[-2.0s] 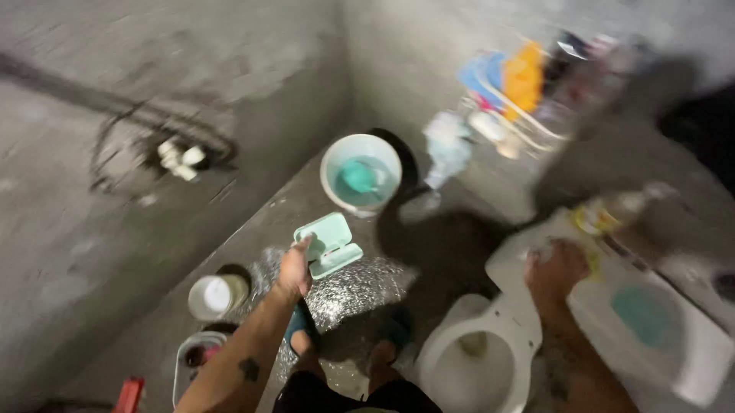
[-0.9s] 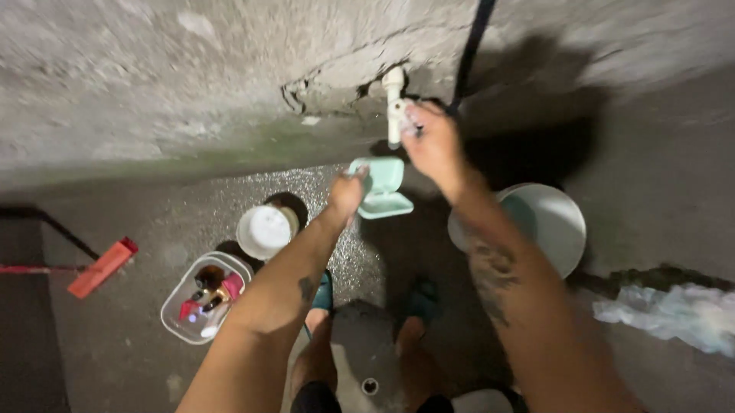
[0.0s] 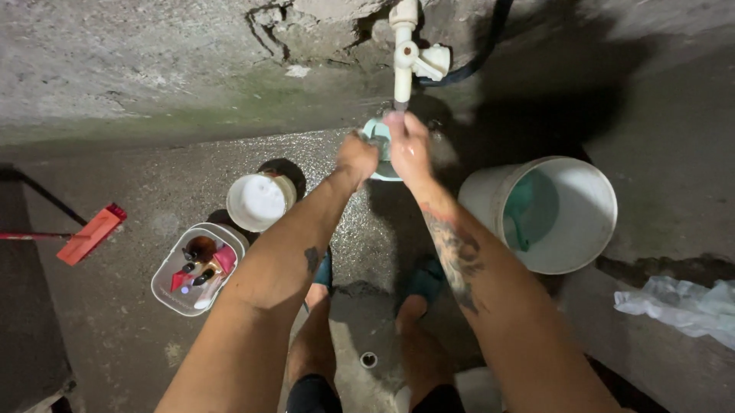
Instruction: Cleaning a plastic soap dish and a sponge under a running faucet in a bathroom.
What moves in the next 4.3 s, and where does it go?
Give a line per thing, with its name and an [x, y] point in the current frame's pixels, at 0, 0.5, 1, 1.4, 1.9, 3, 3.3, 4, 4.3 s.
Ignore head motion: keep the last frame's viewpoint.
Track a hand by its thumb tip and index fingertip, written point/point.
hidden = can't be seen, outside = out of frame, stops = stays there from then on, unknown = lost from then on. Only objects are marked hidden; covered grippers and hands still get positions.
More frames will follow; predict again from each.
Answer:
mint green hinged soap case: [380, 149] [398, 152] [394, 152] [396, 153] [385, 141] [378, 131] [380, 148] [374, 131] [383, 138]
left hand: [373, 147]/[365, 136] [396, 122]/[403, 125] [398, 109]/[405, 128] [404, 111]/[394, 110] [362, 110]/[369, 132] [367, 115]/[366, 105] [381, 124]/[375, 126] [359, 129]/[363, 108] [370, 135]/[333, 98]
right hand: [393, 114]/[384, 121] [385, 141]/[394, 118] [396, 135]/[386, 125] [417, 116]/[402, 112] [387, 116]/[376, 115] [400, 111]/[390, 124] [394, 121]/[382, 130] [398, 158]/[388, 152] [403, 141]/[402, 130]

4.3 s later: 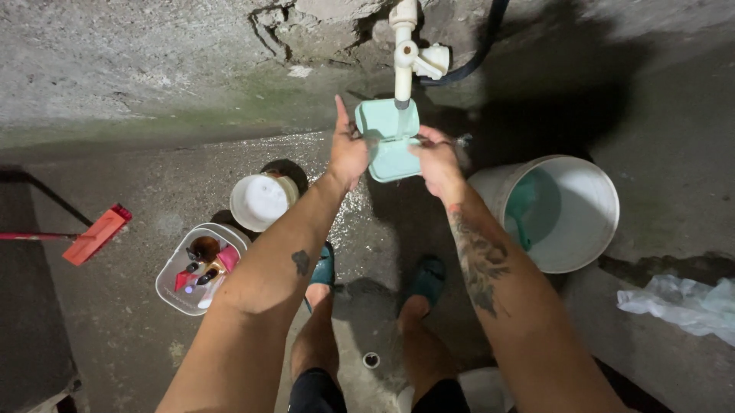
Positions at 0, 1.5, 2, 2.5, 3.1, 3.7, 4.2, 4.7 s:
mint green hinged soap case: [389, 140] [412, 157] [412, 158] [408, 165] [421, 144] [416, 145] [369, 129] [365, 147]
left hand: [376, 136]/[340, 100] [388, 145]/[400, 119] [396, 123]/[392, 127] [394, 122]/[395, 118] [393, 144]/[394, 140] [384, 126]/[379, 140] [348, 146]/[348, 122] [358, 150]/[360, 138]
right hand: [409, 143]/[408, 132] [434, 138]/[426, 124] [430, 138]/[420, 123] [424, 142]/[416, 125] [445, 129]/[436, 114] [436, 128]/[432, 112] [389, 127]/[391, 119] [390, 118]/[389, 101]

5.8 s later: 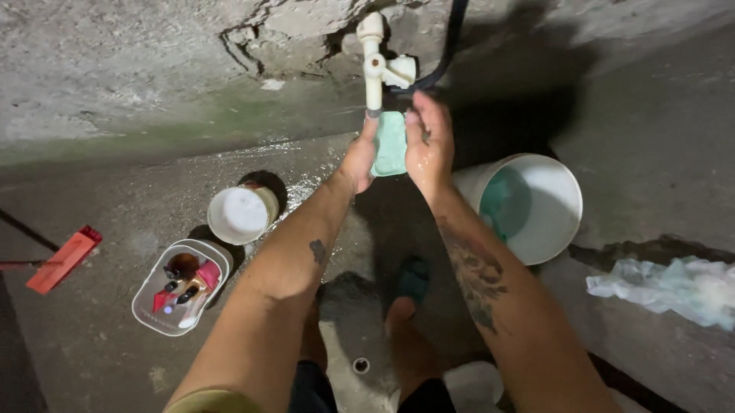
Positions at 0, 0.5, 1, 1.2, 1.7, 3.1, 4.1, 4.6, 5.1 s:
mint green hinged soap case: [390, 143] [375, 177] [579, 335] outside outside outside outside outside outside
left hand: [372, 113]/[395, 125] [371, 146]/[377, 153] [453, 288]/[498, 225] [449, 362]/[523, 309] outside/[357, 379] outside/[390, 381] outside outside outside
right hand: [409, 116]/[411, 100] [400, 133]/[408, 100] [501, 228]/[470, 198] [536, 288]/[508, 249] outside outside outside outside outside

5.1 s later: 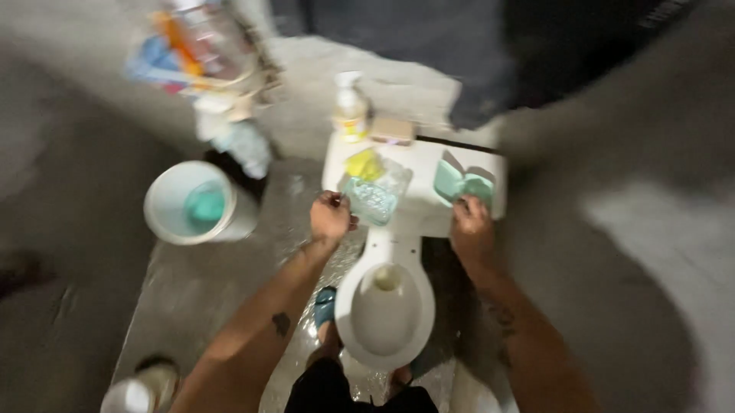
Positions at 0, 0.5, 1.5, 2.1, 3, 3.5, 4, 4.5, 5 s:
mint green hinged soap case: [463, 184] [306, 409] stops
teal slotted soap tray: [369, 200] [224, 287] outside [127, 389] [106, 374] outside outside outside outside
yellow sponge: [364, 164] [364, 164] [364, 164] [364, 164] [344, 228] [120, 382] outside outside outside
left hand: [347, 198]/[346, 198] [212, 282]/[215, 282] outside/[115, 412] [110, 406]/[115, 400] [103, 386]/[103, 384] outside/[87, 412] outside outside outside
right hand: [458, 209]/[455, 201] [389, 254]/[385, 239] [341, 337]/[338, 329] [350, 283]/[354, 267] [342, 233]/[359, 247] [119, 405]/[112, 386] outside outside outside

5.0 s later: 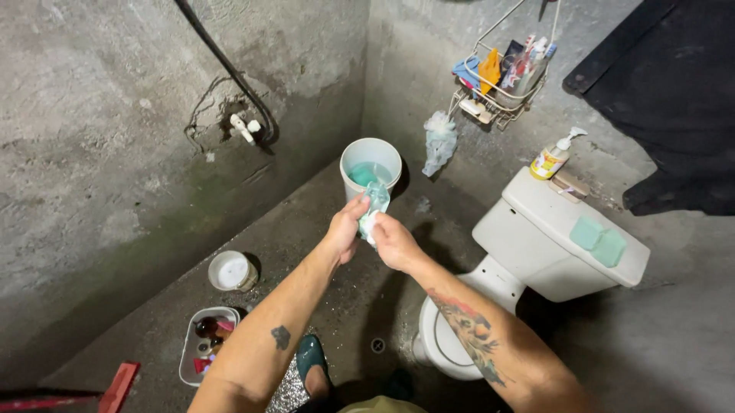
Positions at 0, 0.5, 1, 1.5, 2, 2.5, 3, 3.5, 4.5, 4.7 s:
yellow sponge: [371, 227] [375, 220] [372, 211] [412, 196] [393, 204] [393, 204] [382, 213] [404, 201] [387, 211] [386, 211]
left hand: [366, 198]/[375, 193] [361, 185]/[375, 192] [358, 189]/[377, 193] [372, 221]/[378, 210] [374, 235]/[379, 197] [364, 231]/[372, 194] [375, 240]/[373, 196] [374, 236]/[384, 211] [373, 232]/[379, 219] [369, 232]/[376, 218]
right hand: [372, 229]/[366, 226] [375, 232]/[374, 212] [372, 221]/[365, 205] [411, 190]/[401, 184] [392, 220]/[396, 194] [396, 211]/[385, 194] [385, 219]/[378, 196] [406, 204]/[408, 190] [383, 214]/[384, 204] [382, 215]/[384, 202]

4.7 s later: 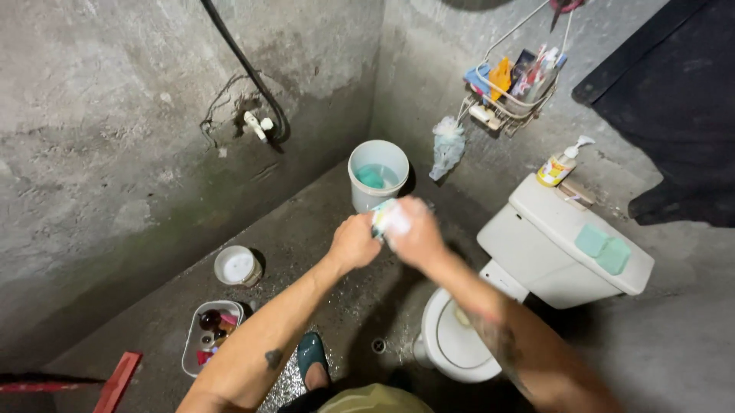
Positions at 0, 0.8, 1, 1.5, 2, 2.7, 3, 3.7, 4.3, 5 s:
teal slotted soap tray: [381, 220] [378, 216] [378, 218] [377, 222] [368, 225] [364, 218] [370, 227] [382, 236] [372, 232] [382, 234]
yellow sponge: [394, 217] [390, 212] [393, 207] [419, 217] [395, 245] [366, 237] [375, 220] [389, 224] [378, 226] [396, 219]
left hand: [376, 238]/[383, 226] [380, 234]/[384, 217] [378, 238]/[385, 220] [363, 238]/[372, 216] [352, 198]/[379, 198] [345, 198]/[371, 206] [355, 202]/[376, 202] [371, 213]/[388, 217] [362, 212]/[377, 218] [394, 265]/[387, 214]
right hand: [389, 222]/[392, 209] [390, 216]/[389, 203] [391, 216]/[391, 206] [407, 225]/[408, 207] [389, 253]/[392, 235] [374, 245]/[368, 235] [375, 235]/[368, 220] [386, 232]/[375, 215] [372, 234]/[363, 229] [385, 236]/[375, 221]

